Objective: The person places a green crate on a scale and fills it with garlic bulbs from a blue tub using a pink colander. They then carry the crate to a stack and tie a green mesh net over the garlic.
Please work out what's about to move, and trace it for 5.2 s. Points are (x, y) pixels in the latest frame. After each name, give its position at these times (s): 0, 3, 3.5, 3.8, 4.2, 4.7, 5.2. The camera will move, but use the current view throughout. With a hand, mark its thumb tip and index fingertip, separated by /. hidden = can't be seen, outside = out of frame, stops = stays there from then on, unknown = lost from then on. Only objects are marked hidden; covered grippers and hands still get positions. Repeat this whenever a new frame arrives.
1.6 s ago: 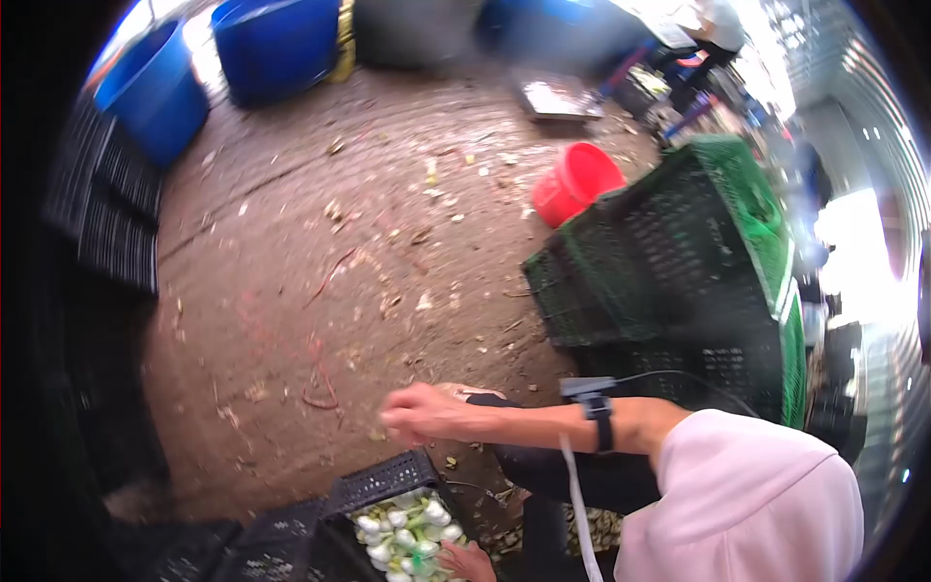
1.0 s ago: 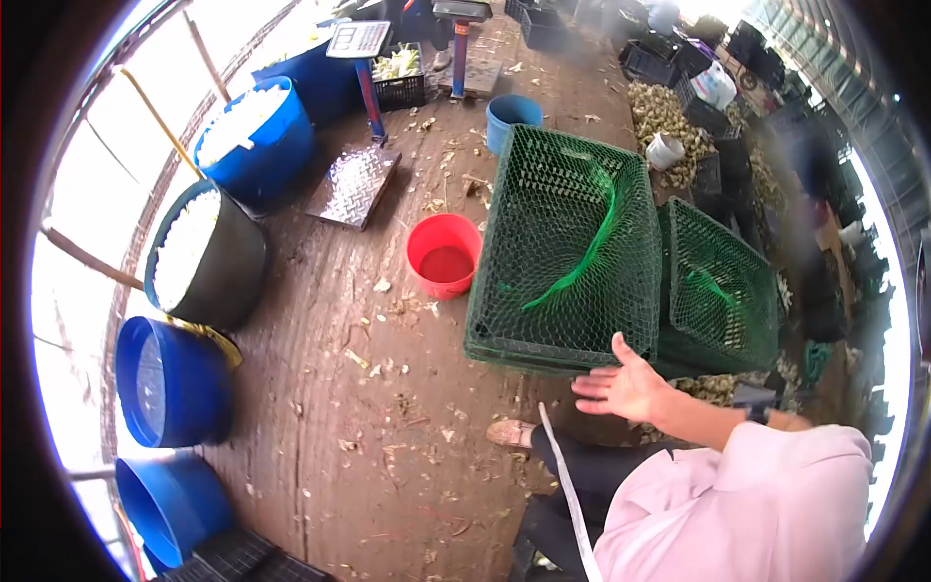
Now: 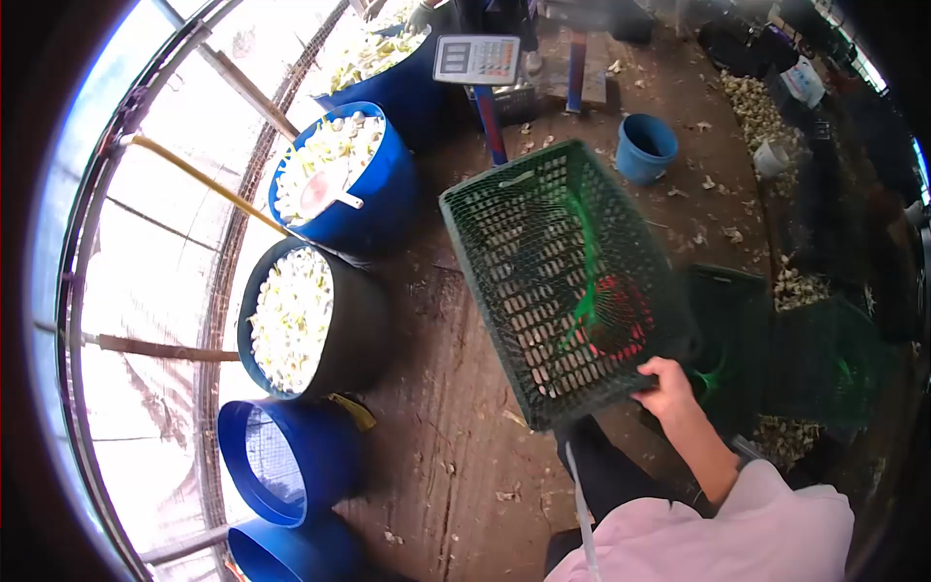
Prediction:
green plastic crate: (564, 284) hidden (487, 208) stops
pink colander: (320, 194) (320, 194) (320, 194) (321, 193) (319, 190) (292, 268) (337, 301)

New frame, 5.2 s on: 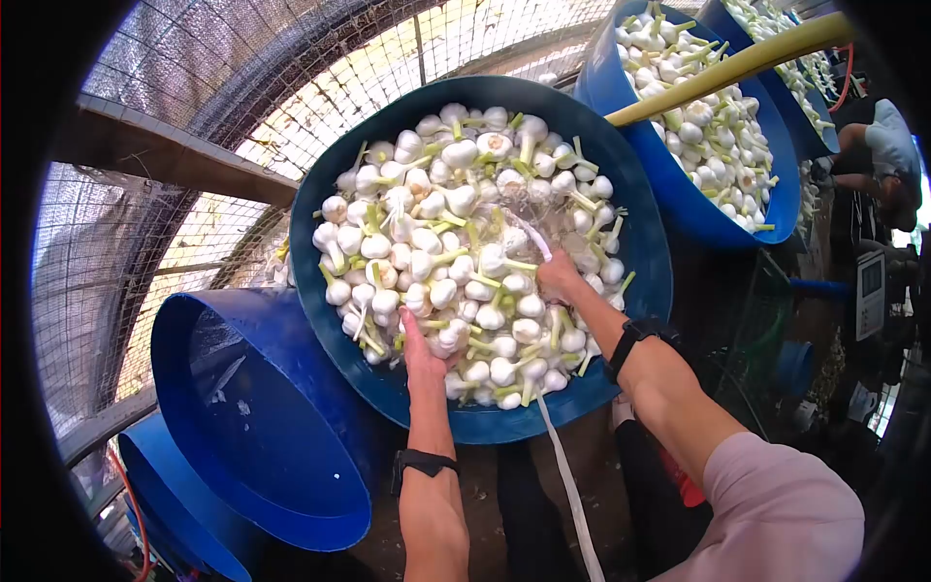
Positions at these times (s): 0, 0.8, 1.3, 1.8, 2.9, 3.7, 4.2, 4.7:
pink colander: (527, 247) (521, 257) (715, 270) (818, 344) (550, 241) (521, 307) (543, 262) (609, 300)
first scoop of garlic bulbs: hidden (477, 264) (594, 278) (753, 351) (742, 338) stops
second scoop of garlic bulbs: hidden hidden hidden hidden hidden (497, 314) (569, 280) (645, 326)
left hand: (403, 306)/(425, 313) (484, 257)/(468, 250) (780, 305)/(756, 282) (777, 346)/(760, 347) (419, 339)/(431, 348) (418, 304)/(421, 304) (476, 318)/(454, 309) (589, 335)/(584, 322)
right hand: (544, 275)/(542, 261) (542, 290)/(535, 283) (778, 326)/(755, 315) (823, 377)/(838, 361) (594, 263)/(593, 216) (541, 327)/(534, 314) (620, 307)/(610, 292) (701, 352)/(689, 326)

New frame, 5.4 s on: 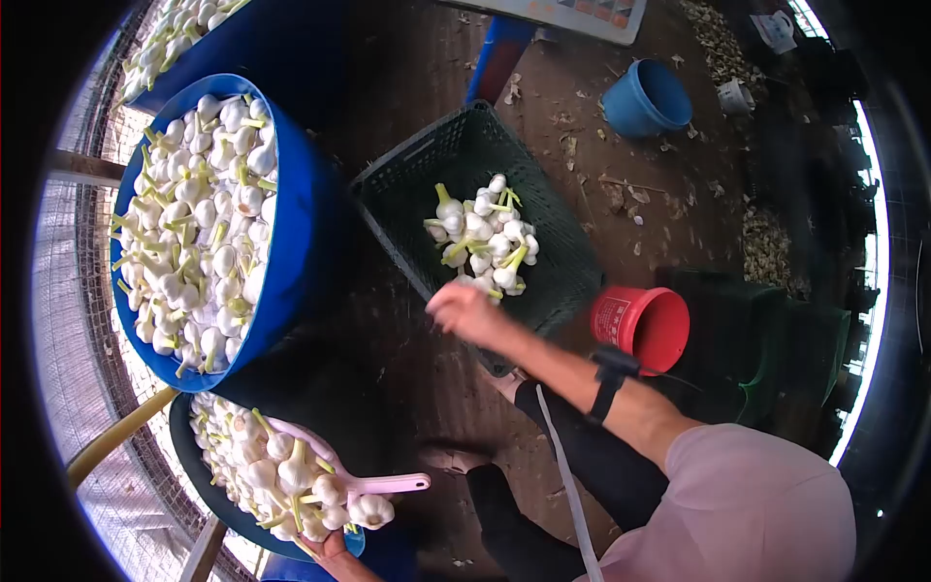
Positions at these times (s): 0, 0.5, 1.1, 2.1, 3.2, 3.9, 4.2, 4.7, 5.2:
pink colander: (298, 473) (300, 476) (298, 473) (302, 477) (303, 470) (301, 467) (292, 476) (362, 380) (533, 224)
second scoop of garlic bulbs: (298, 487) (291, 487) (288, 486) (292, 489) (287, 482) (296, 475) (292, 468) (421, 304) (471, 258)
scrap of garlic skin: hidden hidden hidden (506, 271) (633, 274) hidden hidden hidden hidden
left hand: (289, 511)/(298, 492) (290, 515)/(300, 498) (294, 515)/(302, 498) (293, 514)/(301, 497) (286, 512)/(290, 498) (289, 514)/(293, 495) (289, 515)/(288, 501) (347, 455)/(344, 426) (447, 418)/(441, 422)
right hand: (443, 314)/(433, 313) (478, 221)/(484, 223) (557, 259)/(556, 260) (497, 270)/(501, 278) (639, 271)/(635, 276) (441, 388)/(426, 375) (329, 466)/(332, 477) (472, 381)/(456, 384) (573, 268)/(584, 236)

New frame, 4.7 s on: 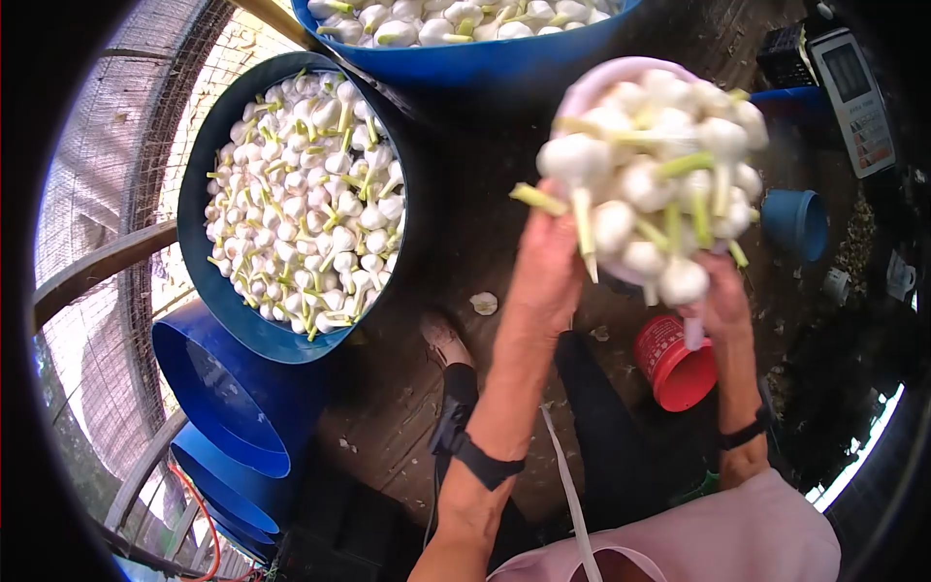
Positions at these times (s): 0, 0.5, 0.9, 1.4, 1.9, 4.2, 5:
pink colander: (640, 163) (740, 207) (744, 223) (751, 258) (785, 279) (649, 516) (519, 60)
second scoop of garlic bulbs: (652, 175) (662, 190) (662, 190) (662, 190) hidden hidden hidden
single garlic bulb: (483, 303) (485, 300) (504, 288) (645, 174) (693, 233) hidden hidden
left hand: (568, 204)/(568, 182) (485, 301)/(475, 300) (490, 295)/(489, 297) (615, 205)/(596, 194) (669, 230)/(659, 225) (366, 392)/(354, 385) (271, 293)/(275, 296)
right hand: (700, 249)/(675, 244) (739, 258)/(770, 243) (741, 273)/(732, 273) (753, 317)/(741, 320) (763, 360)/(743, 336) (620, 535)/(618, 524) (588, 177)/(591, 145)

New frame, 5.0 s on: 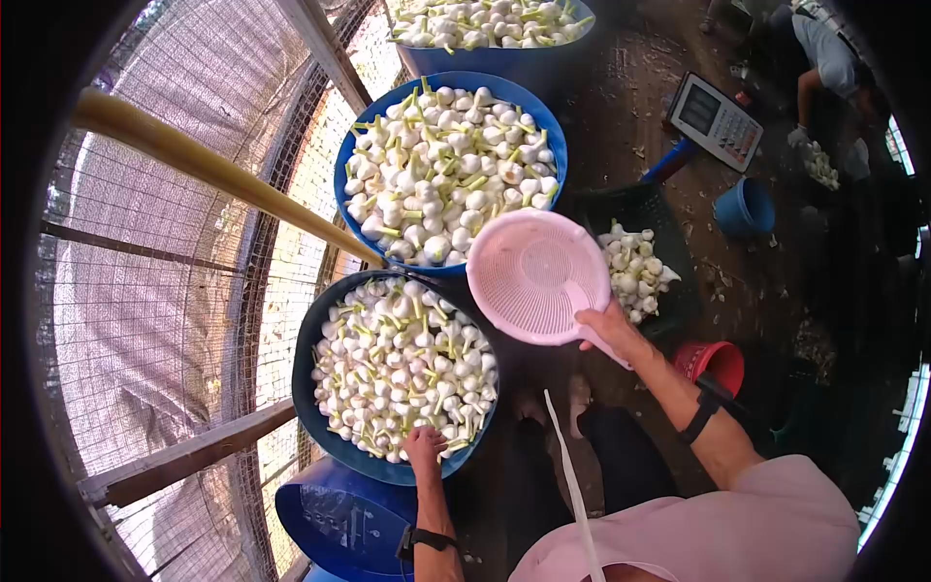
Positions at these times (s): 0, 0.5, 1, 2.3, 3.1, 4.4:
pink colander: (538, 276) (480, 142) (485, 155) (481, 157) (672, 193) (676, 203)
third scoop of garlic bulbs: hidden hidden hidden (474, 153) (665, 201) (667, 249)
left hand: (428, 427)/(431, 429) (408, 223)/(413, 239) (433, 213)/(448, 225) (448, 149)/(454, 153) (631, 195)/(619, 199) (547, 215)/(539, 216)
right hand: (581, 314)/(577, 296) (511, 146)/(505, 116) (509, 160)/(508, 146) (502, 160)/(499, 163) (690, 217)/(702, 194) (701, 238)/(710, 213)

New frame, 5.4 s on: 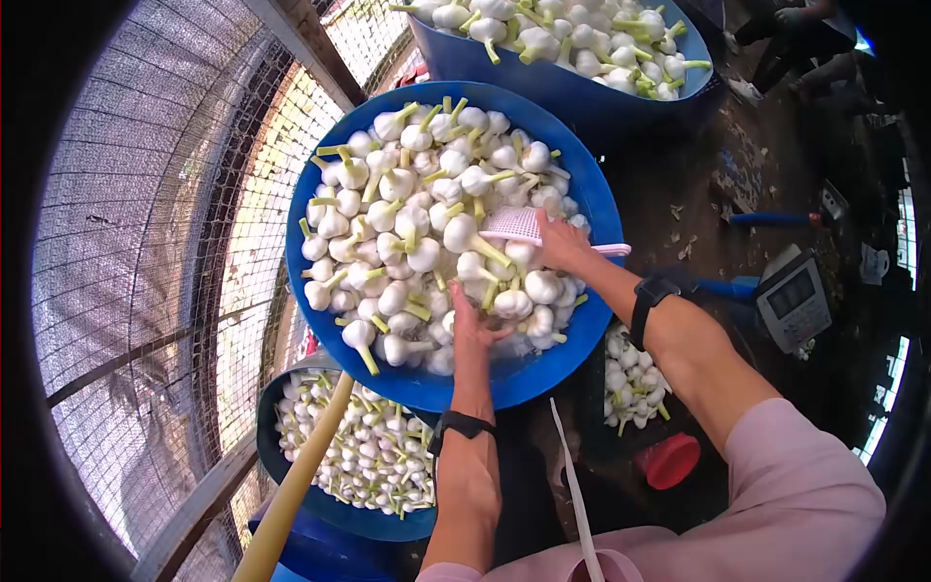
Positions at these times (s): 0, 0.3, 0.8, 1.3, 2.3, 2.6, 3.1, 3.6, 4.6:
pink colander: (521, 230) (509, 241) (534, 233) (690, 315) (552, 224) (515, 222) (514, 231) (535, 216) (731, 362)
fourth scoop of garlic bulbs: hidden hidden (521, 244) (676, 328) hidden hidden hidden hidden hidden
fifth scoop of garlic bulbs: hidden hidden hidden hidden hidden hidden hidden (516, 235) (702, 408)
left hand: (447, 286)/(473, 290) (453, 278)/(466, 268) (469, 216)/(455, 230) (656, 306)/(621, 288) (417, 334)/(428, 342) (443, 305)/(463, 299) (451, 272)/(471, 264) (455, 224)/(465, 224) (644, 399)/(630, 396)
right hand: (545, 251)/(544, 214) (537, 253)/(537, 238) (569, 253)/(563, 231) (713, 351)/(714, 313) (589, 249)/(588, 193) (550, 249)/(551, 205) (529, 242)/(532, 223) (577, 241)/(571, 212) (728, 392)/(756, 363)

